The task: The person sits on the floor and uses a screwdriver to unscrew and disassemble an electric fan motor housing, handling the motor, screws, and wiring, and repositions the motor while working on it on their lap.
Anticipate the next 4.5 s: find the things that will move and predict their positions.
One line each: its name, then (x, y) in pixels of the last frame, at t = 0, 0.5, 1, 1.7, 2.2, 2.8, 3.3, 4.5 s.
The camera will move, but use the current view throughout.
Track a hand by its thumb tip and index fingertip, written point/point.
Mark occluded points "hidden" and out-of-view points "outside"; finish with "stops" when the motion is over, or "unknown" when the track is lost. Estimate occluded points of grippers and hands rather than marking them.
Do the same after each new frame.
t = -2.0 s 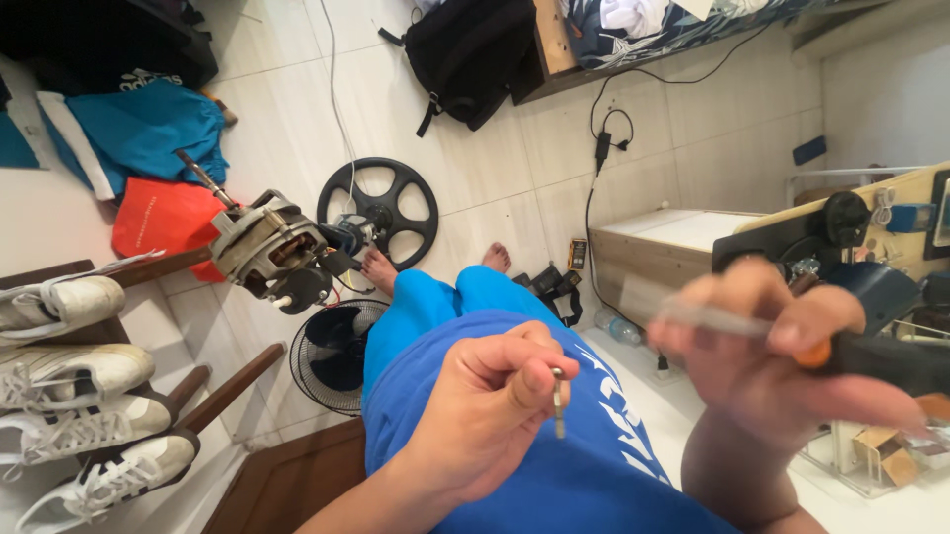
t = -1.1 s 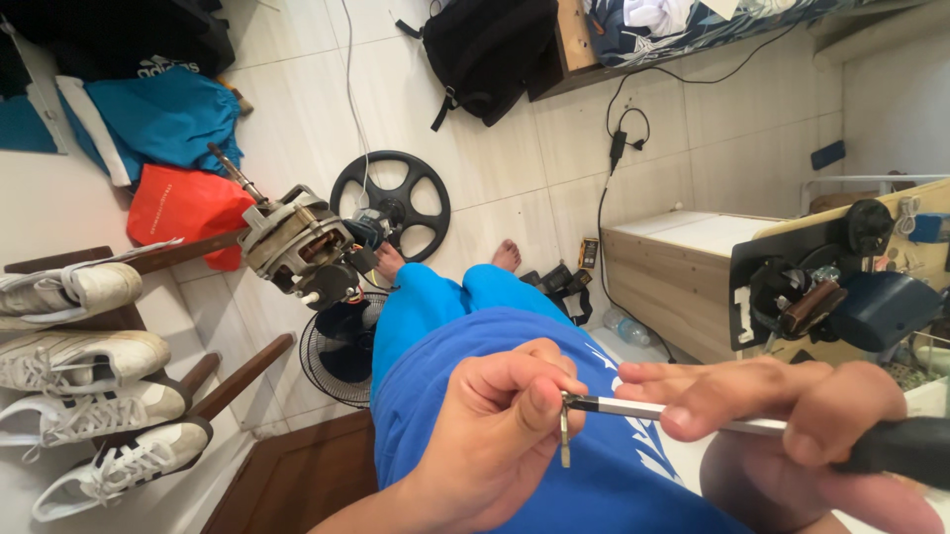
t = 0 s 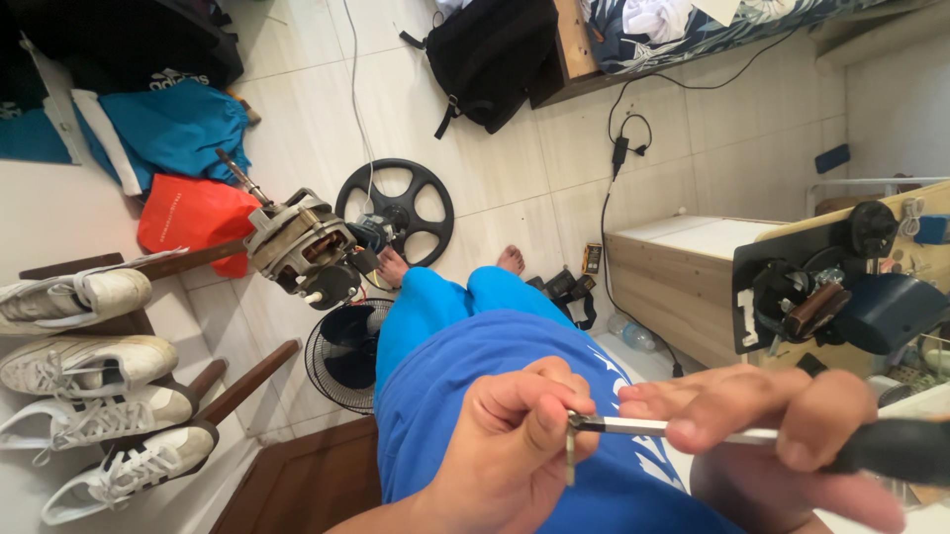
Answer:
black and orange screwdriver: (831, 444) (832, 438) (831, 446) (831, 443) (823, 451) (667, 371) (679, 293) (833, 335)
long metal screw: (570, 449) (573, 443) (568, 433) (584, 456) (563, 434) (571, 401) hidden (571, 360)
left hand: (549, 410)/(576, 414) (550, 401)/(575, 404) (548, 395)/(570, 399) (555, 419)/(580, 415) (540, 395)/(567, 395) (541, 391)/(566, 372) (520, 324)/(528, 332) (569, 380)/(584, 386)
right hand: (896, 493)/(788, 442) (900, 492)/(791, 440) (879, 496)/(788, 446) (887, 488)/(790, 442) (877, 494)/(792, 440) (608, 406)/(597, 374) (621, 313)/(613, 312) (858, 354)/(782, 323)

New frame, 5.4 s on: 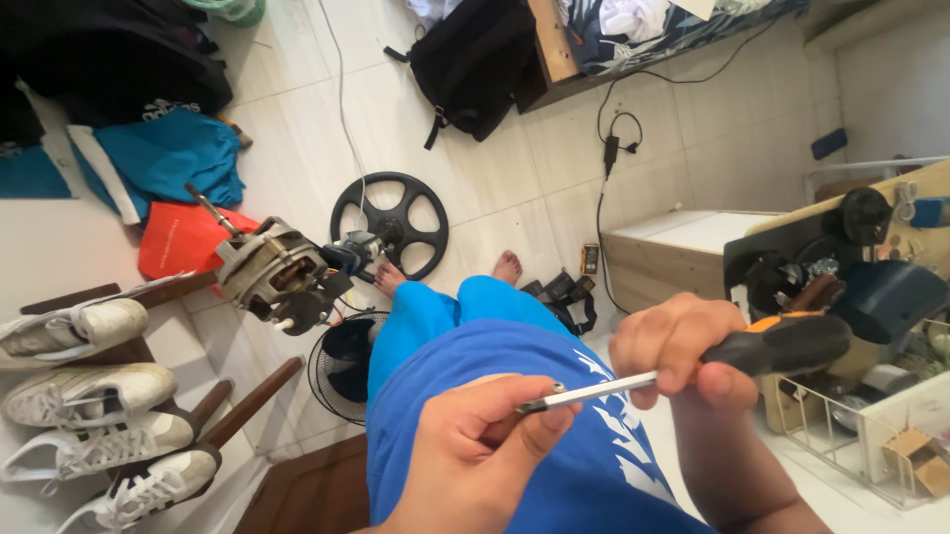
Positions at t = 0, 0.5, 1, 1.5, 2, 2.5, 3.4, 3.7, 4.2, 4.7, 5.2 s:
black and orange screwdriver: (720, 360) (681, 350) (699, 364) (785, 310) (769, 397) (768, 395) (763, 340) (757, 382) (778, 374) (769, 405) (791, 413)
long metal screw: (560, 389) (563, 397) (567, 391) (552, 416) (552, 425) (557, 419) (561, 430) (557, 409) (560, 427) stops
left hand: (565, 416)/(573, 404) (569, 415)/(582, 416) (581, 419)/(578, 409) (558, 436)/(558, 436) (558, 452)/(560, 448) (558, 441)/(563, 436) (569, 440)/(555, 433) (567, 431)/(563, 428) (563, 451)/(567, 458) (564, 457)/(557, 461) (567, 451)/(554, 444)
right hand: (712, 385)/(665, 391) (675, 372)/(634, 388) (691, 388)/(647, 390) (799, 312)/(748, 329) (768, 428)/(725, 426) (771, 427)/(727, 421) (737, 341)/(703, 340) (758, 402)/(717, 406) (777, 383)/(736, 382) (770, 432)/(729, 432) (785, 438)/(751, 436)

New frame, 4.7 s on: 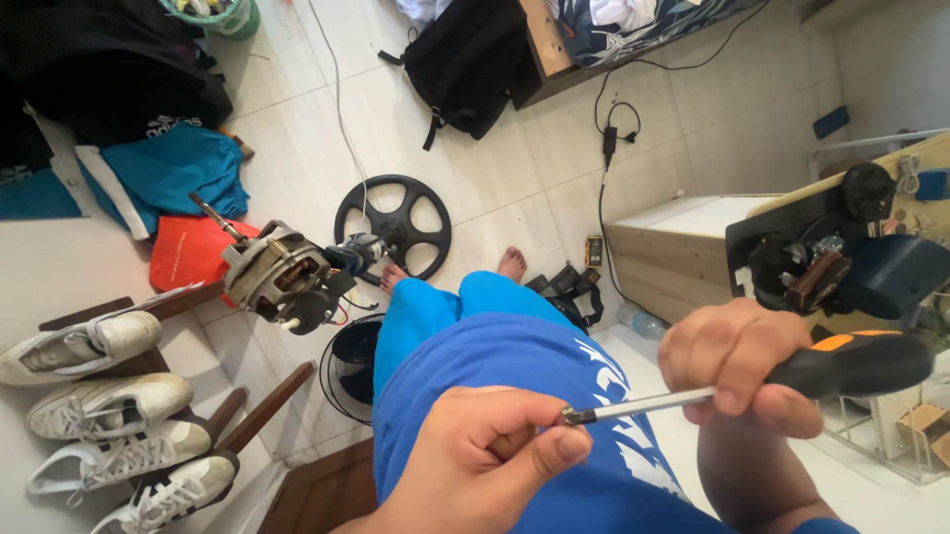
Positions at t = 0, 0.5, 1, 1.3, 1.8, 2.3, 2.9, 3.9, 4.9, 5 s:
black and orange screwdriver: (772, 378) (794, 385) (785, 363) (744, 325) (643, 356) (700, 338) (660, 378) (618, 353) (594, 345) (598, 340)
long metal screw: (568, 414) (567, 410) (565, 402) (558, 397) (562, 389) (585, 340) (547, 352) hidden (495, 343) (501, 338)
left hand: (572, 439)/(566, 444) (574, 434)/(562, 428) (575, 422)/(558, 424) (575, 416)/(554, 422) (567, 407)/(572, 418) (453, 297)/(500, 331) (442, 316)/(524, 271) (518, 330)/(537, 253) (518, 357)/(516, 325) (516, 350)/(518, 315)
right hand: (774, 405)/(734, 407) (789, 410)/(756, 410) (783, 385)/(744, 388) (687, 310)/(689, 317) (582, 387)/(618, 363) (617, 337)/(667, 320) (575, 356)/(629, 353) (552, 333)/(581, 322) (528, 334)/(563, 318) (532, 332)/(562, 317)

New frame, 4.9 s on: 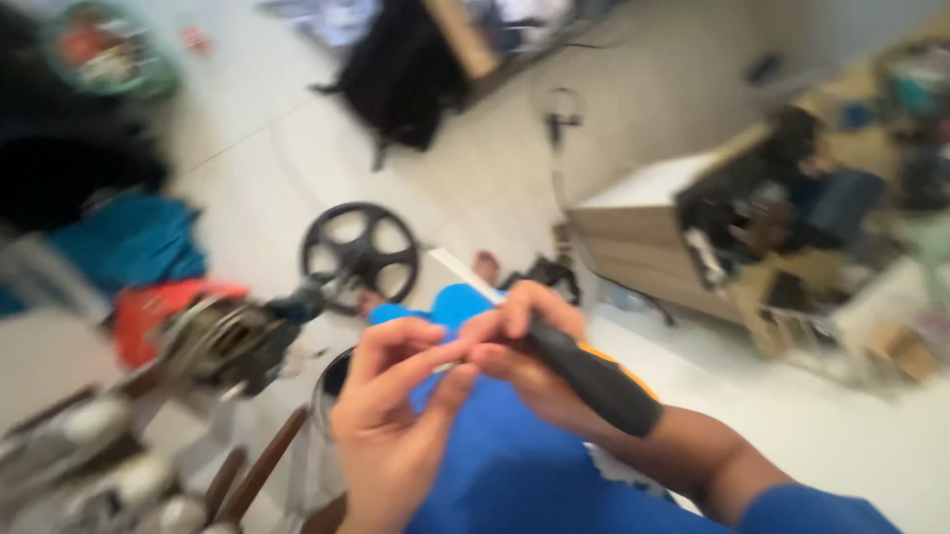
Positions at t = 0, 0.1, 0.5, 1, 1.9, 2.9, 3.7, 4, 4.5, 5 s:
black and orange screwdriver: (549, 344) (552, 339) (620, 339) (680, 371) (699, 419) (648, 428) (643, 430) (648, 437) (648, 367) (535, 327)
long metal screw: (450, 363) (456, 357) (564, 318) (620, 317) (689, 316) (792, 355) (736, 295) (745, 286) hidden hidden
left hand: (474, 373)/(463, 343) (472, 366)/(465, 332) (567, 325)/(580, 308) (620, 316)/(649, 314) (692, 313)/(686, 322) (785, 356)/(780, 356) (756, 294)/(743, 295) (770, 288)/(751, 289) (617, 277)/(617, 289) (463, 292)/(475, 291)
right hand: (483, 347)/(515, 324) (486, 344)/(514, 323) (581, 324)/(589, 325) (652, 332)/(665, 349) (679, 383)/(690, 391) (633, 390)/(642, 399) (633, 400)/(640, 402) (634, 407)/(643, 409) (647, 337)/(633, 361) (555, 276)/(509, 312)

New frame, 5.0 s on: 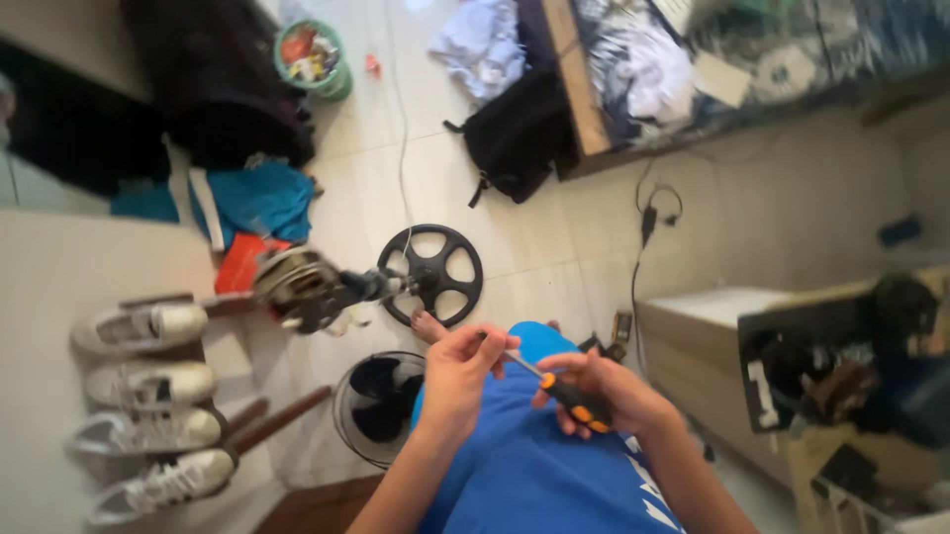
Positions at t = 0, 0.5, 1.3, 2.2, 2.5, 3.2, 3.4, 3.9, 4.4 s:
black and orange screwdriver: (552, 386) (503, 306) (547, 330) (518, 291) (511, 290) (493, 338) (489, 341) (482, 322) (478, 322)
electric fan motor: (300, 288) (300, 288) (328, 263) (411, 186) (421, 176) (425, 203) stops
left hand: (498, 328)/(509, 331) (276, 279)/(287, 256) (275, 218)/(319, 197) (385, 126)/(425, 128) (418, 143)/(435, 138) (417, 203)/(413, 173) (413, 205)/(402, 168) (416, 204)/(406, 176) (413, 201)/(411, 181)
right hand: (587, 344)/(534, 363) (495, 309)/(483, 286) (552, 349)/(537, 312) (516, 306)/(509, 260) (514, 314)/(508, 269) (497, 376)/(507, 334) (491, 374)/(503, 334) (484, 355)/(492, 315) (481, 352)/(488, 312)

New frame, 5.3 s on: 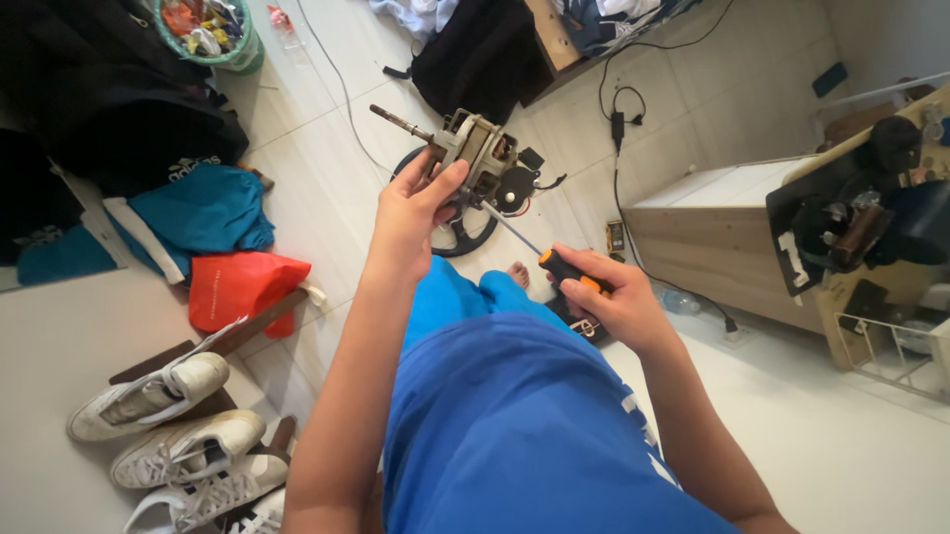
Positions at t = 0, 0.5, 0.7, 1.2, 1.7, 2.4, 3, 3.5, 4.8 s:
black and orange screwdriver: (551, 261) (541, 245) (540, 238) (526, 232) (525, 256) (540, 254) (551, 254) stops
electric fan motor: (479, 159) (465, 159) (461, 153) (453, 154) (463, 161) (465, 156) (473, 154) (482, 156) (481, 152)
left hand: (466, 155)/(459, 134) (452, 141)/(450, 123) (451, 137)/(449, 118) (440, 139)/(427, 119) (444, 145)/(432, 126) (390, 146)/(425, 141) (382, 137)/(427, 133) (422, 123)/(463, 119) (424, 119)/(461, 121)
right hand: (561, 284)/(549, 242) (550, 227)/(513, 233) (541, 221)/(506, 227) (531, 258)/(529, 227) (533, 284)/(519, 263) (554, 293)/(542, 262) (560, 296)/(564, 261) (579, 288)/(567, 265) (567, 252)/(552, 258)

